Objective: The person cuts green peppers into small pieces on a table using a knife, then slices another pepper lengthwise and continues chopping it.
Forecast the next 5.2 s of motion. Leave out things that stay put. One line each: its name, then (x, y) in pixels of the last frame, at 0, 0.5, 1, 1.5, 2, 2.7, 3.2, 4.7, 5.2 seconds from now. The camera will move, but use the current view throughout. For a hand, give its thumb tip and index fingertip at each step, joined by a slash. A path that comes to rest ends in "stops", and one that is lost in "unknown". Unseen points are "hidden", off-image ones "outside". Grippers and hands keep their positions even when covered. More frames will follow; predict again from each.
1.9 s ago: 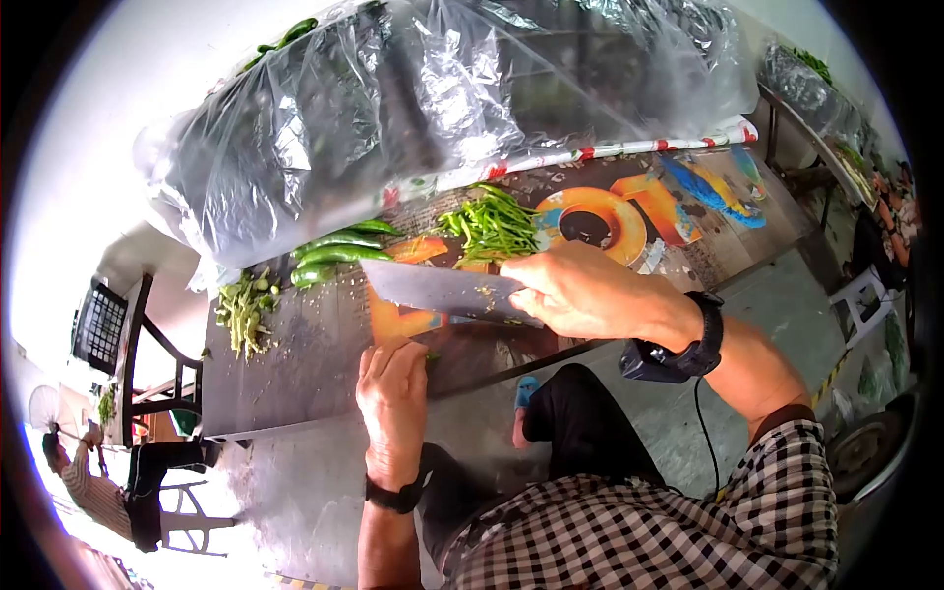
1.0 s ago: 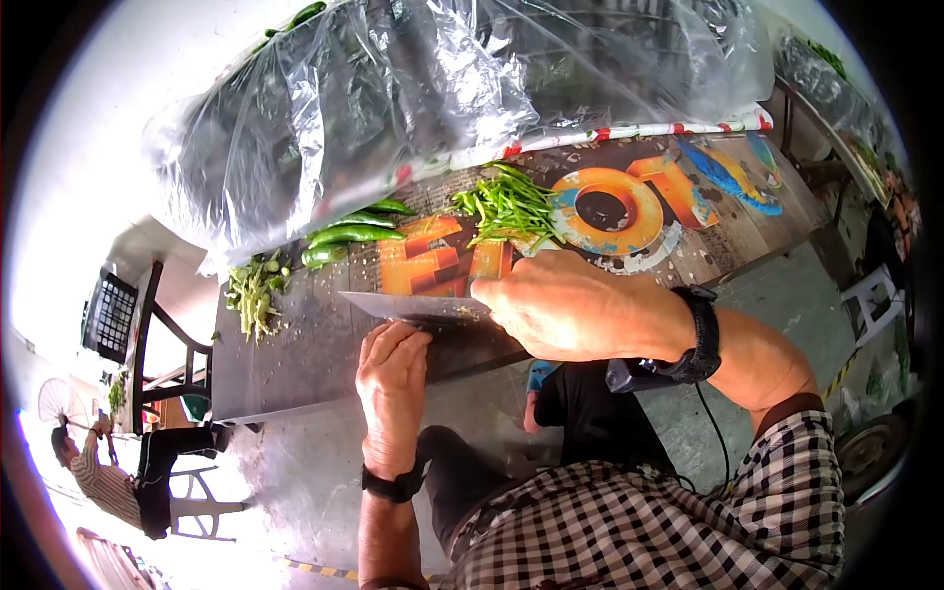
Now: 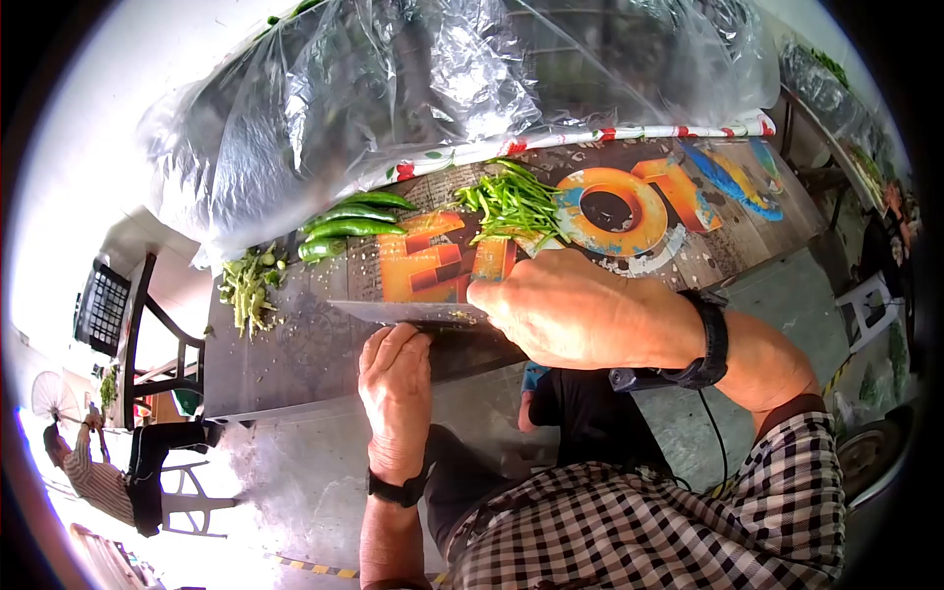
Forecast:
steel cleaver with red handle: (428, 313) (412, 309) (382, 313) (442, 298) (438, 314) (404, 307) (414, 302) (426, 320) (385, 308)
thin green pepper piece: (426, 327) (427, 330) (428, 334) (428, 337) hidden hidden hidden hidden (410, 338)
left hand: (423, 350)/(425, 337) (420, 348)/(422, 336) (419, 349)/(423, 342) (415, 349)/(417, 342) (418, 352)/(420, 342) (413, 351)/(418, 339) (416, 350)/(417, 341) (399, 350)/(397, 342) (395, 349)/(393, 338)
right hand: (506, 320)/(510, 307) (485, 321)/(489, 306) (446, 327)/(449, 317) (511, 309)/(519, 300) (504, 338)/(509, 323) (467, 332)/(472, 328) (483, 323)/(491, 315) (487, 343)/(499, 331) (454, 320)/(461, 318)

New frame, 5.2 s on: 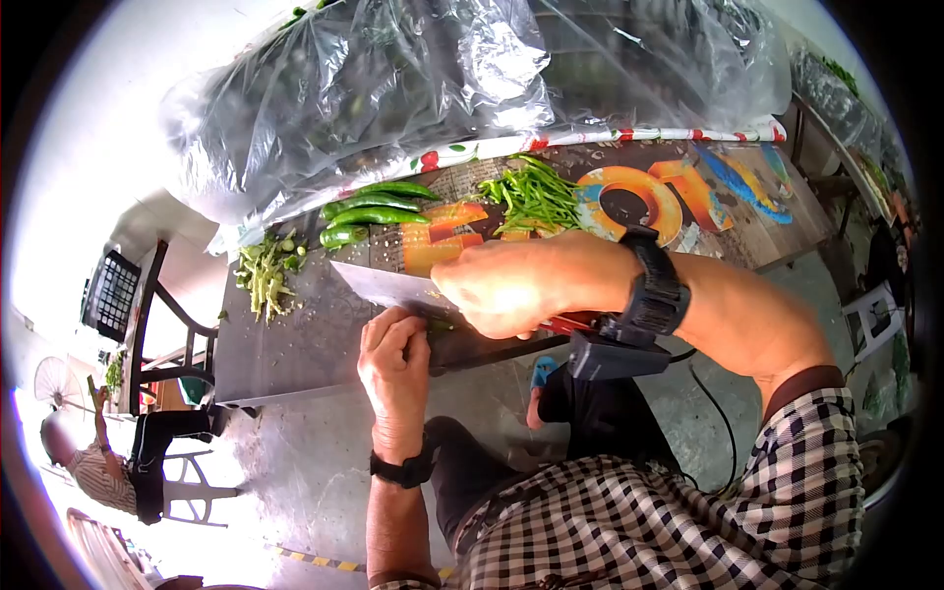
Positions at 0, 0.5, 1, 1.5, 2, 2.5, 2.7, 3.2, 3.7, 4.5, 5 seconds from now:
steel cleaver with red handle: (410, 292) (453, 273) (441, 298) (441, 291) (397, 286) (446, 279) (432, 277) (432, 292) (442, 291) (442, 302) (441, 307)
right hand: (478, 306)/(485, 305) (523, 293)/(524, 280) (516, 312)/(515, 302) (514, 301)/(518, 290) (470, 304)/(475, 301) (509, 290)/(521, 281) (501, 293)/(513, 286) (503, 304)/(511, 293) (510, 298)/(518, 291) (519, 320)/(519, 304) (519, 323)/(520, 311)

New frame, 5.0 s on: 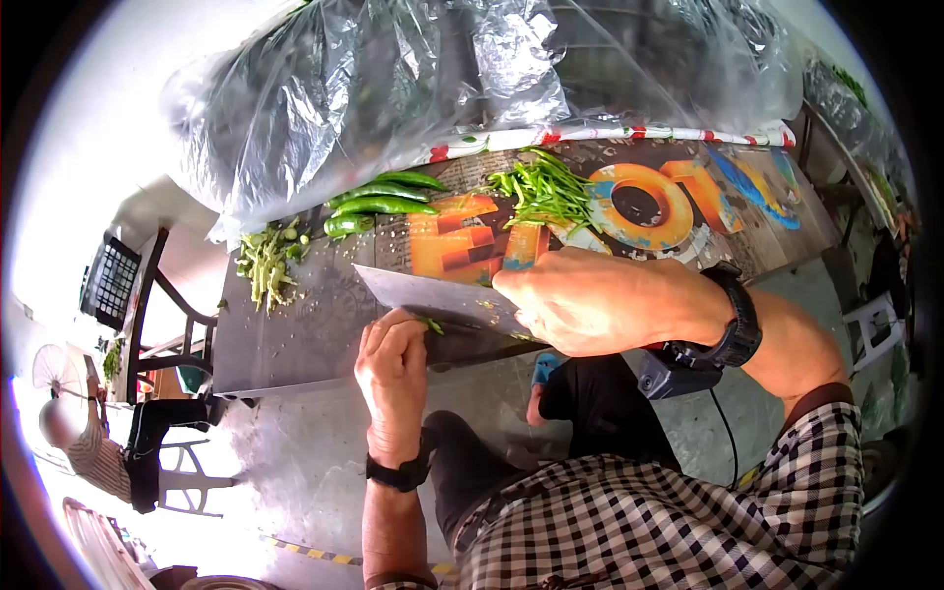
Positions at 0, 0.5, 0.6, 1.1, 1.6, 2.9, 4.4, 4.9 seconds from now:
steel cleaver with red handle: (450, 301) (399, 293) (398, 294) (435, 299) (434, 301) (454, 287) (478, 275) (462, 284)
thin green pepper piece: (434, 324) (433, 325) (432, 326) (434, 324) (434, 326) (431, 317) (423, 305) (419, 306)
left hand: (417, 335)/(419, 327) (414, 336)/(417, 329) (413, 334)/(415, 328) (416, 336)/(419, 329) (417, 333)/(418, 329) (415, 326)/(414, 316) (407, 311)/(410, 300) (401, 308)/(402, 304)
right hand: (531, 320)/(532, 307) (473, 320)/(482, 306) (473, 315)/(479, 301) (517, 321)/(513, 305) (501, 320)/(513, 305) (522, 302)/(536, 290) (537, 290)/(547, 290) (519, 300)/(531, 300)

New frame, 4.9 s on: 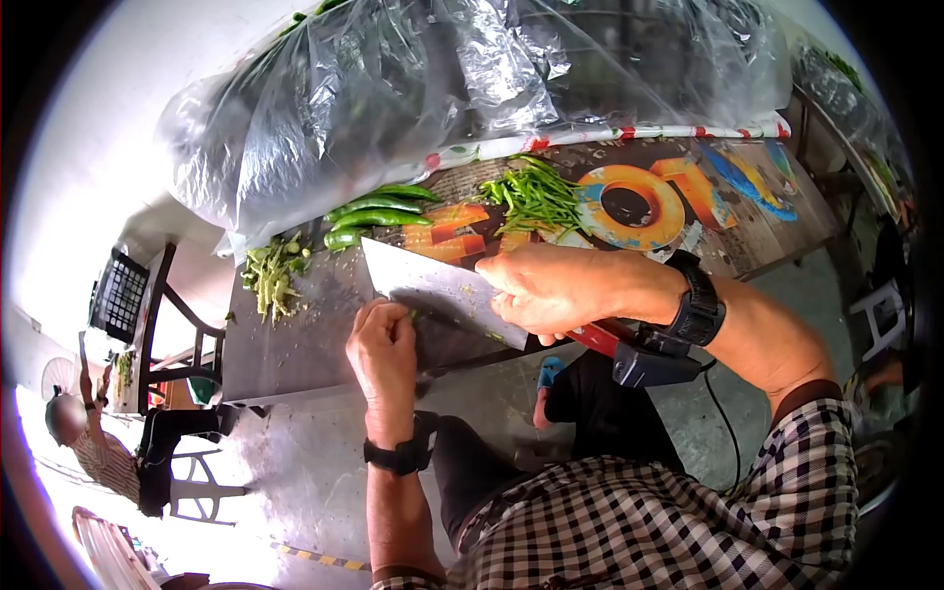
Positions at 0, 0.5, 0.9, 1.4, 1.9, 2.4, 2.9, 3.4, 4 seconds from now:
steel cleaver with red handle: (450, 292) (446, 293) (428, 289) (438, 313) (515, 171) (516, 193) (487, 266) (502, 275) (524, 149)
left hand: (397, 317)/(398, 312) (399, 317)/(400, 315) (398, 317)/(400, 310) (359, 326)/(350, 309) (384, 318)/(386, 310) (391, 319)/(393, 313) (398, 318)/(400, 309) stops
right hand: (505, 305)/(517, 305) (497, 306)/(510, 305) (476, 294)/(490, 293) (486, 322)/(504, 319) (561, 182)/(551, 172) (559, 200)/(553, 202) (566, 289)/(551, 265) (550, 317)/(551, 277) (579, 180)/(570, 167)

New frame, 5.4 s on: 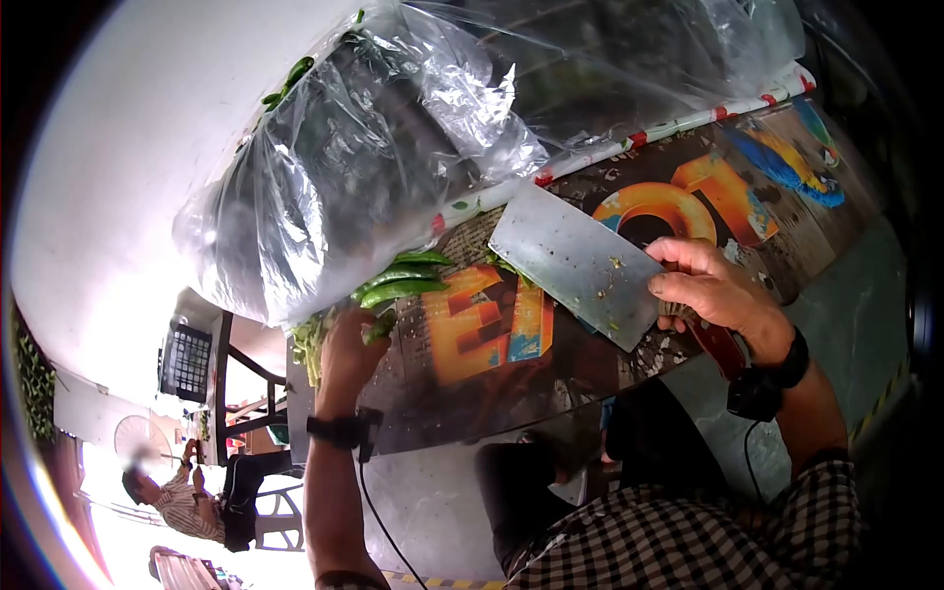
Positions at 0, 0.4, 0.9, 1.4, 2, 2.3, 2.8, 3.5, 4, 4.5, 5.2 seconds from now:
short thick green pepper piece: (378, 326) (369, 358) (406, 317) (391, 357) (330, 373) (369, 345) (342, 357) (352, 409) (337, 387) (321, 363) (417, 401)
left hand: (377, 339)/(370, 319) (395, 376)/(384, 350) (412, 330)/(403, 320) (383, 366)/(378, 350) (336, 391)/(329, 370) (368, 357)/(359, 339) (352, 373)/(349, 350) (343, 426)/(340, 402) (331, 386)/(325, 368) (330, 375)/(321, 351) (385, 409)/(399, 387)

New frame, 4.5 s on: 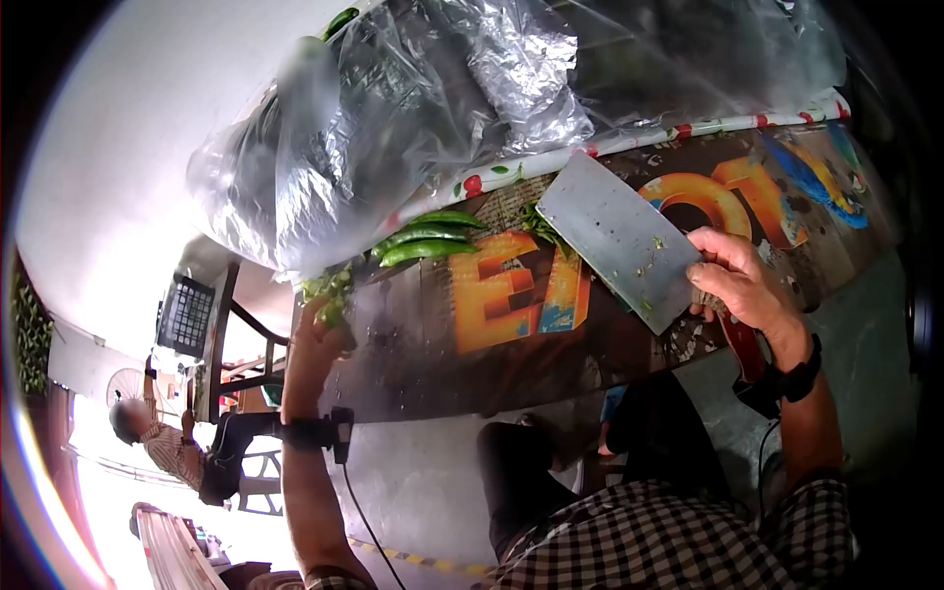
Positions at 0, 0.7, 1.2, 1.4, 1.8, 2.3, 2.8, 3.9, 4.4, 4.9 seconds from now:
steel cleaver with red handle: (624, 240) (625, 242) (626, 243) (629, 243) (626, 244) (611, 266) (535, 335) (508, 338) (478, 338) (472, 333)
short thick green pepper piece: (333, 319) (442, 364) (468, 355) (477, 344) (469, 346) (475, 348) (477, 343) (475, 339) stops
left hand: (342, 332)/(334, 306) (407, 369)/(423, 347) (461, 374)/(440, 351) (467, 365)/(454, 353) (463, 357)/(457, 326) (480, 370)/(465, 335) (492, 359)/(467, 352) stops
right hand: (691, 271)/(676, 265) (690, 271)/(678, 263) (691, 272)/(676, 264) (693, 270)/(677, 264) (693, 271)/(677, 267) (681, 302)/(664, 287) (617, 386)/(605, 356) (588, 391)/(571, 361) (549, 379)/(536, 351) (536, 362)/(535, 333)

